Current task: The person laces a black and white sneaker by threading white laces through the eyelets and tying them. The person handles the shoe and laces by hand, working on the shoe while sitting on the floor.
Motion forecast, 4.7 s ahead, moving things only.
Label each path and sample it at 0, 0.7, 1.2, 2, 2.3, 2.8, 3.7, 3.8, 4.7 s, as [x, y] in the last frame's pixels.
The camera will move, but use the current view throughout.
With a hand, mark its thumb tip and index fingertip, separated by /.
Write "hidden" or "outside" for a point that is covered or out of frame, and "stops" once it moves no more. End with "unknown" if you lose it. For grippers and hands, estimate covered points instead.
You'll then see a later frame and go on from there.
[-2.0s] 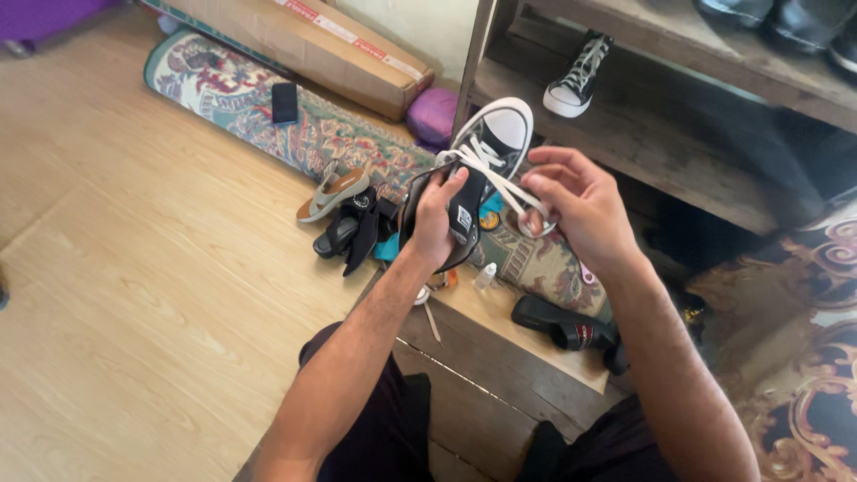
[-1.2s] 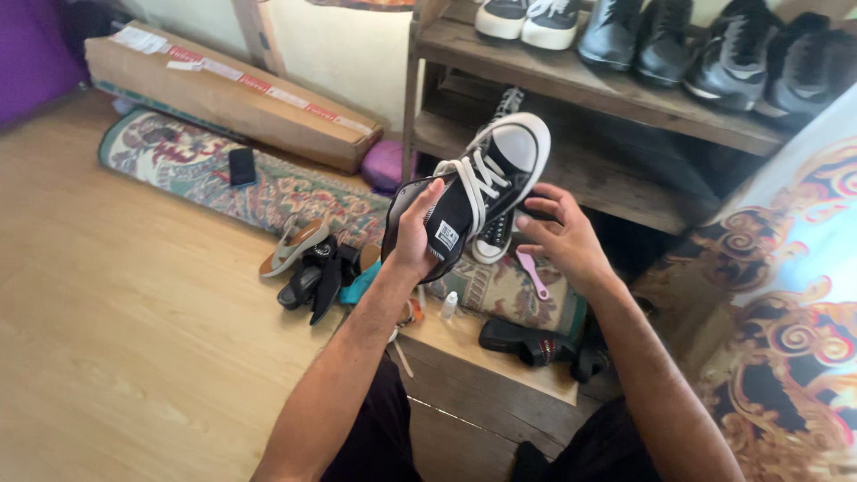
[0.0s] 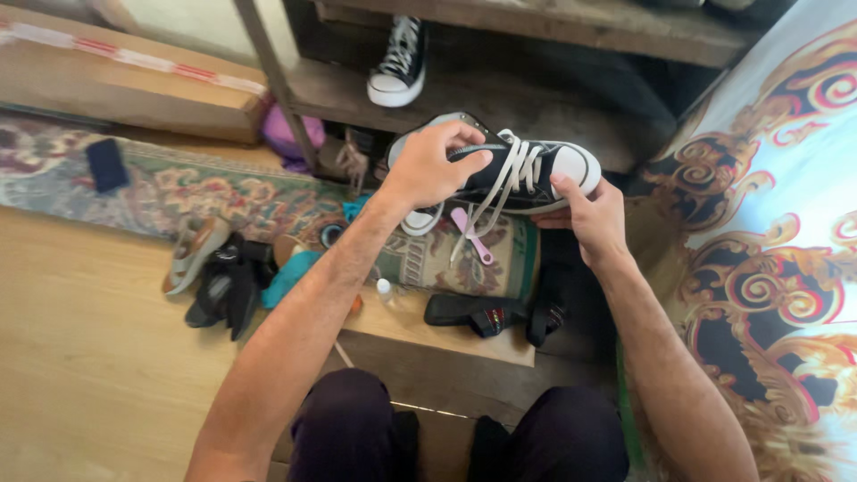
black and white high-top sneaker: [498, 174] [595, 67] [630, 82] [618, 119] [609, 108] stops
white shoelace: [512, 174] [588, 146] [608, 159] [606, 133] [606, 122] [622, 140] [693, 162] [713, 170] [780, 212]
left hand: [487, 159]/[479, 143] [567, 151]/[559, 135] [594, 156]/[589, 146] [612, 120]/[607, 115] [603, 118]/[598, 117] [625, 138]/[622, 133] [652, 165]/[660, 167] [665, 178]/[672, 177] outside
right hand: [557, 177]/[552, 172] [615, 169]/[600, 174] [623, 184]/[606, 188] [613, 184]/[583, 187] [598, 194]/[571, 218] [663, 149]/[626, 150] [780, 148]/[817, 129] [803, 152]/outside outside

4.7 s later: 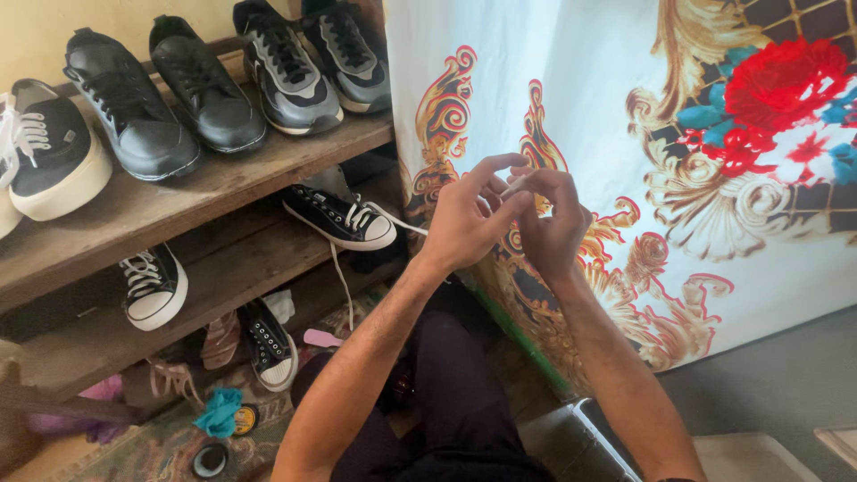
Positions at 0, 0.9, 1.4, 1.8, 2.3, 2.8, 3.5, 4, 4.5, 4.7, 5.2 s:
black and white high-top sneaker: [337, 217] [337, 217] [337, 217] [337, 217] [329, 222] [334, 228] [333, 231] stops
white shoelace: [442, 225] [436, 243] [400, 240] [357, 219] [353, 230] [355, 235] [352, 239] [349, 242] [329, 240] [322, 242] [309, 241]
left hand: [526, 197]/[524, 163] [435, 195]/[429, 180] [371, 208]/[363, 196] [330, 223]/[326, 223] [340, 223]/[336, 246] [336, 232]/[334, 243] [332, 234]/[331, 246] [339, 243]/[334, 245] [311, 253]/[307, 255] [301, 257]/[299, 259] [274, 252]/[275, 251]
right hand: [518, 183]/[530, 176] [445, 189]/[435, 197] [389, 208]/[390, 210] [367, 209]/[370, 209] [359, 213]/[356, 213] [352, 224]/[351, 222] [346, 226]/[344, 225] [341, 232]/[338, 229] [345, 222]/[345, 220] stops

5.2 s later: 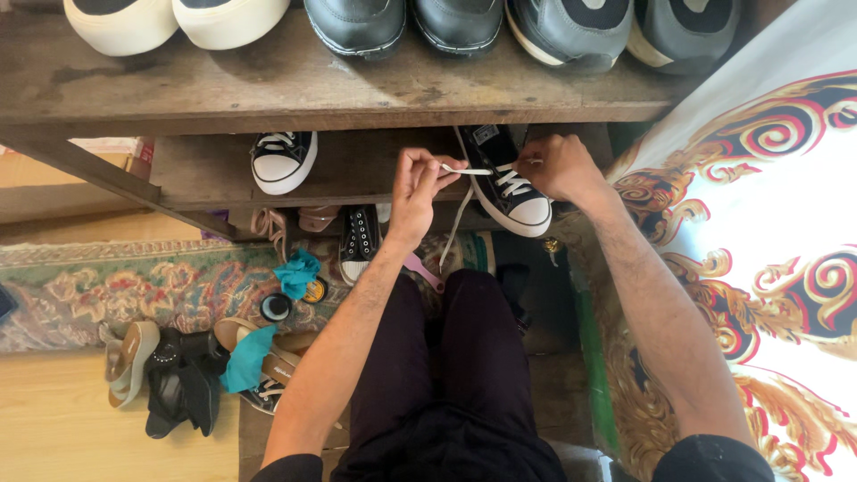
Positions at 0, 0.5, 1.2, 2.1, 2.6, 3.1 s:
left hand: [433, 162]/[434, 163] [439, 166]/[437, 167] [466, 190]/[457, 185] [465, 201]/[457, 197] stops
right hand: [518, 167]/[522, 161] [518, 169]/[519, 164] [528, 169]/[527, 160] [531, 174]/[534, 171] stops

